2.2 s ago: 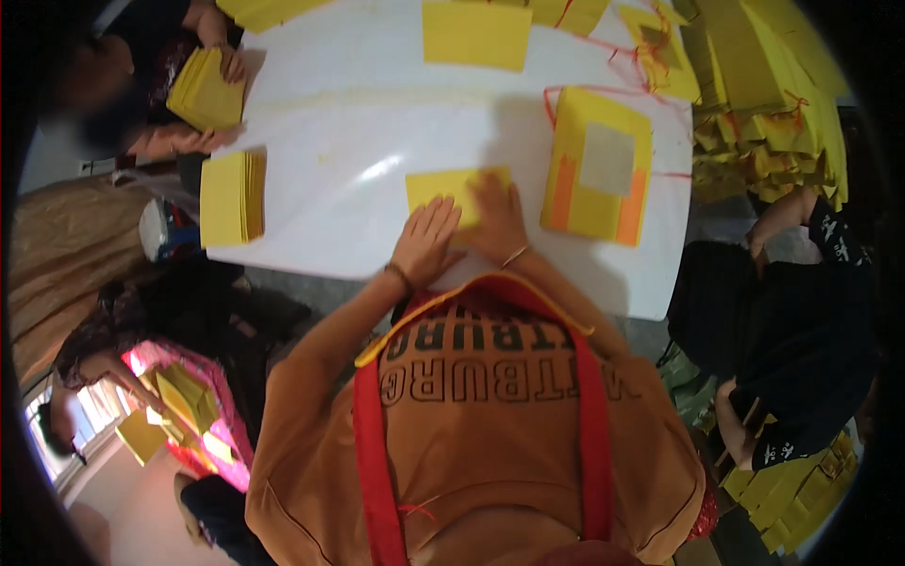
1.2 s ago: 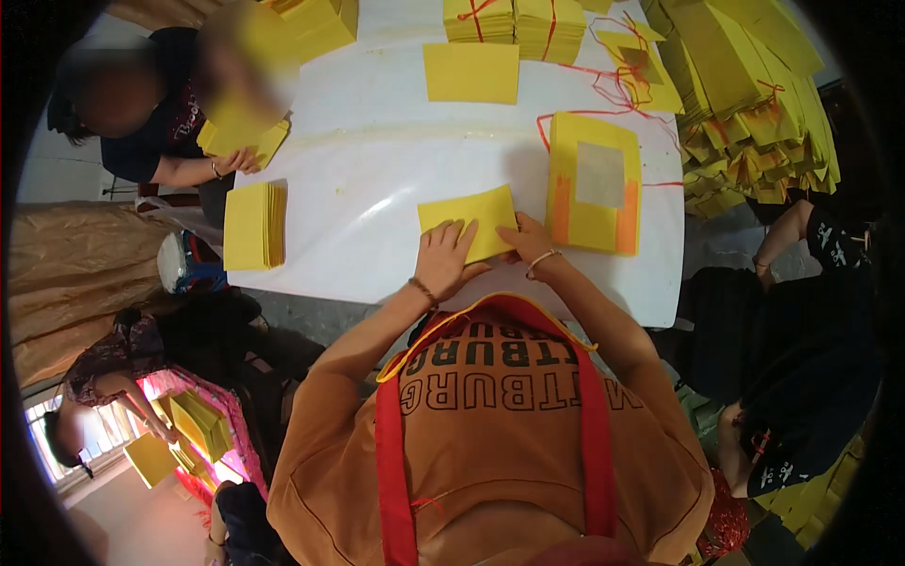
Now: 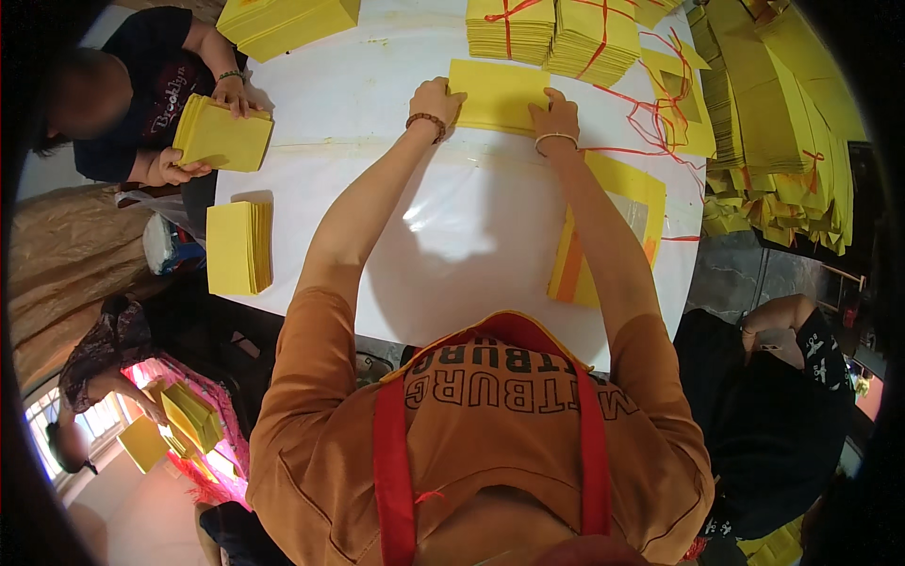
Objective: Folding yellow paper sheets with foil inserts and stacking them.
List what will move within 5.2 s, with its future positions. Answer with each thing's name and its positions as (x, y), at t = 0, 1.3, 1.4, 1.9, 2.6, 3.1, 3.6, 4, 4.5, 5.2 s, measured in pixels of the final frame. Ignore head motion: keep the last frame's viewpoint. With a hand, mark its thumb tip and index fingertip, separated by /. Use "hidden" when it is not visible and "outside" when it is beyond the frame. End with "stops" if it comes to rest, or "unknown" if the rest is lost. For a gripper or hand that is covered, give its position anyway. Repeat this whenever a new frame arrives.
folded yellow paper sheets: (499, 95) (499, 92) (500, 90) (502, 92) (525, 107) (523, 125) stops
left hand: (466, 97)/(448, 92) (512, 136)/(513, 91) (509, 134)/(505, 83) (505, 123)/(504, 77) (535, 127)/(541, 97) (580, 293)/(596, 269) (589, 275)/(584, 269) (591, 268)/(582, 266) (590, 268)/(582, 264) (593, 278)/(585, 269)
right hand: (529, 106)/(548, 91) (510, 119)/(526, 87) (508, 121)/(524, 88) (647, 141)/(646, 119) (654, 276)/(660, 257) (649, 263)/(649, 247) (654, 267)/(638, 252) (653, 268)/(640, 251) (624, 290)/(637, 252) (624, 289)/(638, 254)

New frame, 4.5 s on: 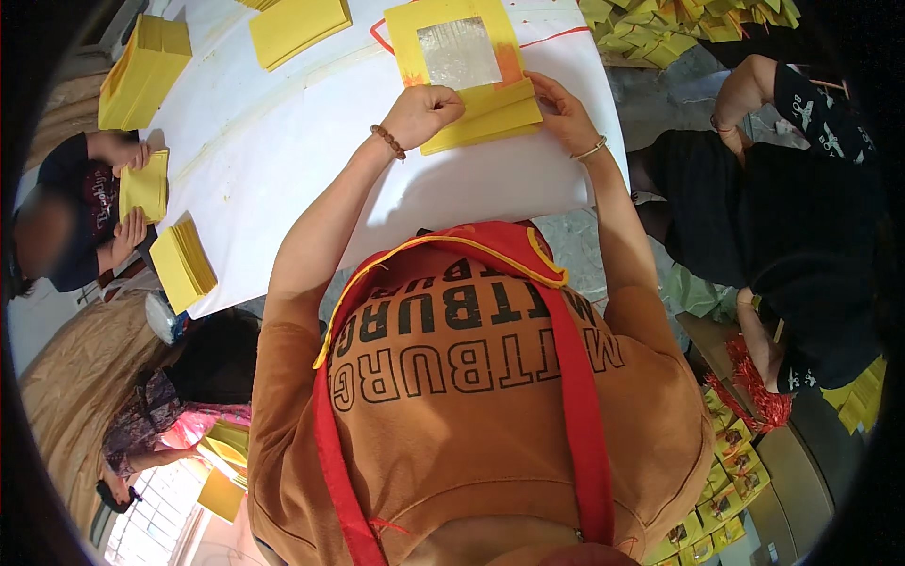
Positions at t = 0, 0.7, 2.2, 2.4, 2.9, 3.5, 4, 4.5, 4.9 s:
yellow paper sheets with foil: (457, 62) (460, 68) (456, 64) (461, 64) (466, 60) (407, 75) (358, 195) (356, 167) (352, 168)
left hand: (460, 109)/(458, 114) (467, 117)/(461, 115) (463, 110)/(475, 87) (459, 116)/(466, 86) (406, 102)/(421, 62) (355, 126)/(354, 100) (326, 246)/(330, 227) (317, 206)/(317, 200) (315, 205)/(290, 185)
right hand: (528, 119)/(522, 75) (528, 118)/(523, 75) (531, 100)/(515, 58) (514, 95)/(507, 80) (522, 90)/(515, 73) (455, 74)/(449, 50) (407, 207)/(396, 202) (386, 171)/(392, 146) (383, 168)/(386, 143)

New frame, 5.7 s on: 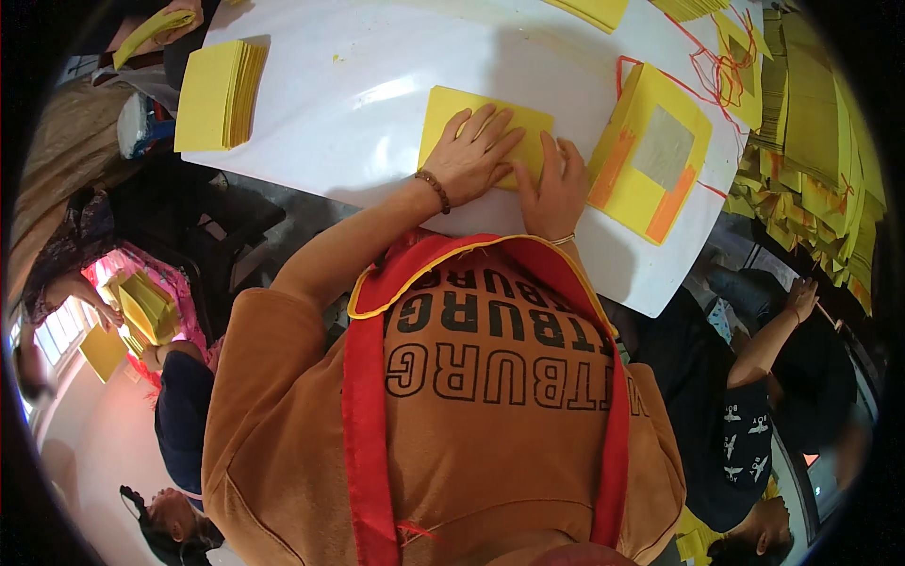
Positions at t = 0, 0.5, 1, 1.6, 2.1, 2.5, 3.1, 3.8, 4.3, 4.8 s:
yellow paper sheets with foil: (485, 139) (445, 140) (453, 143) (465, 153) (443, 206) (467, 186) (562, 155) outside outside outside
left hand: (508, 164)/(520, 131) (478, 154)/(488, 129) (486, 138)/(482, 100) (488, 174)/(493, 126) (495, 167)/(500, 124) (495, 168)/(505, 127) (479, 122)/(523, 88) (544, 1)/outside unknown
right hand: (523, 164)/(544, 136) (475, 178)/(498, 140) (485, 170)/(505, 133) (490, 170)/(506, 130) (549, 152)/(571, 136) (531, 142)/(540, 130) (563, 96)/(550, 87) (612, 28)/(613, 19) (598, 16)/(602, 2) (675, 96)/(688, 73)

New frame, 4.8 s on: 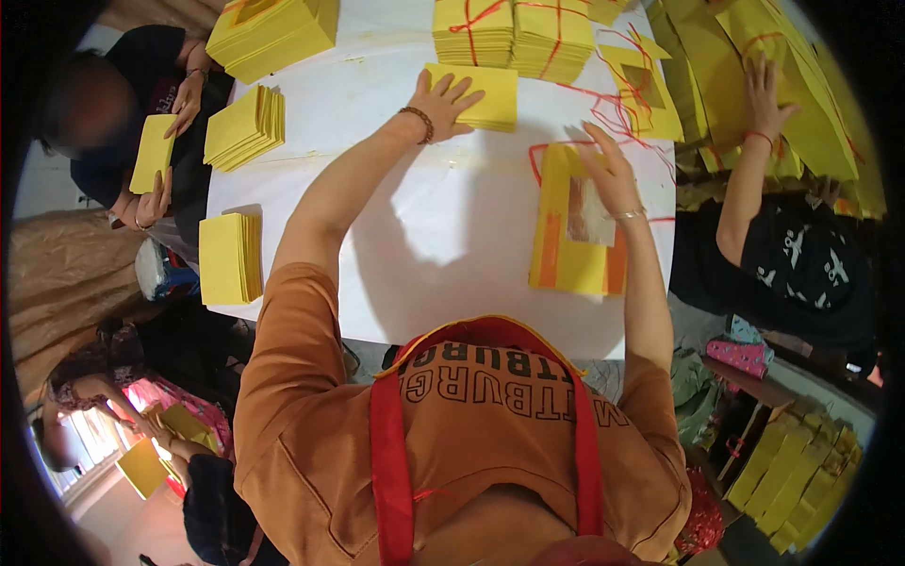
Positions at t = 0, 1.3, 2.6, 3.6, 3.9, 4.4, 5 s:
yellow paper sheets with foil: (470, 95) (451, 124) stops
yellow paper sheets with foil: (584, 219) (551, 208) stops
left hand: (469, 127)/(481, 93) (534, 283)/(552, 250) (534, 280)/(553, 251) (540, 241)/(536, 238) (539, 252)/(536, 251) (545, 270)/(549, 257) (540, 280)/(561, 266)
right hand: (582, 153)/(586, 126) (602, 255)/(598, 239) (589, 262)/(592, 250) (591, 260)/(591, 240) (587, 260)/(591, 237) (586, 260)/(589, 237) (613, 255)/(608, 240)

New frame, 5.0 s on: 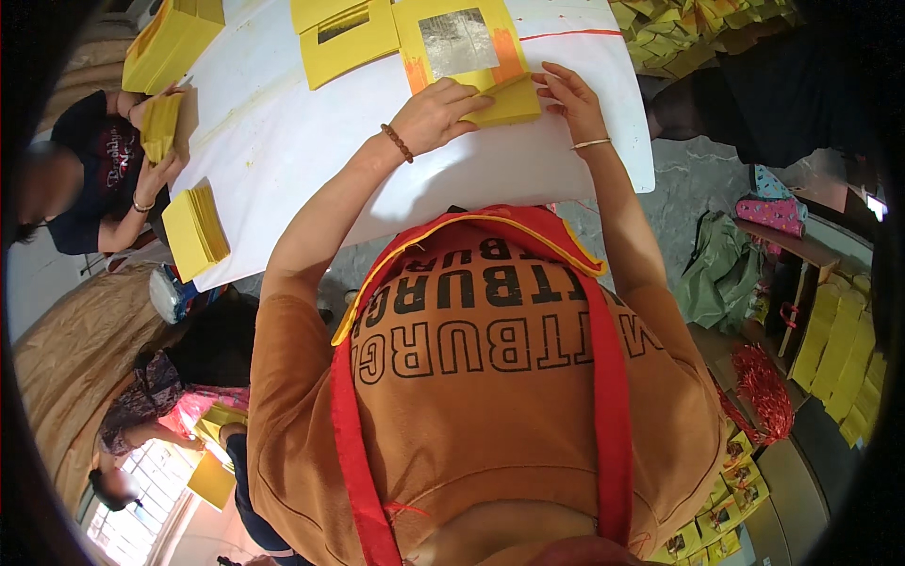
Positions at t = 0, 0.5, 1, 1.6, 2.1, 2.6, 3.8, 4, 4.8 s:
yellow paper sheets with foil: (460, 54) (458, 53) (462, 52) (451, 82) (361, 189) (356, 160) stops
left hand: (474, 127)/(490, 104) (463, 103)/(482, 84) (462, 107)/(469, 62) (393, 108)/(409, 77) (345, 234)/(342, 207) (335, 201)/(337, 198) (376, 196)/(369, 167) (371, 193)/(369, 162) (380, 186)/(373, 160)
right hand: (550, 77)/(542, 66) (544, 86)/(540, 72) (517, 85)/(514, 65) (517, 80)/(502, 65) (410, 189)/(395, 179) (391, 155)/(400, 144) (365, 181)/(355, 150) (371, 141)/(357, 121) (375, 57)/(378, 32)

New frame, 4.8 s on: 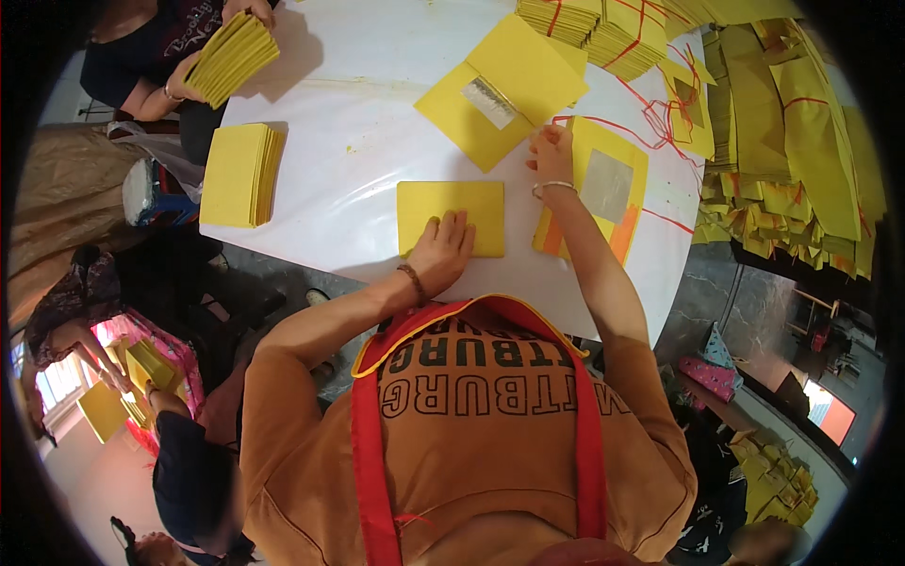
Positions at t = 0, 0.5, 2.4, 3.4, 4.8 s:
yellow paper sheets with foil: (501, 92) (500, 90) (534, 67) (560, 58) (543, 73)
yellow paper sheets with foil: (451, 218) (471, 203) (469, 48) (501, 57) (486, 67)
left hand: (464, 254)/(472, 228) (450, 217)/(465, 197) (453, 37)/(463, 39) (484, 45)/(491, 47) (478, 57)/(478, 55)
right hand: (526, 138)/(542, 117) (525, 117)/(550, 115) (535, 101)/(544, 114) (566, 76)/(594, 80) (527, 86)/(537, 63)

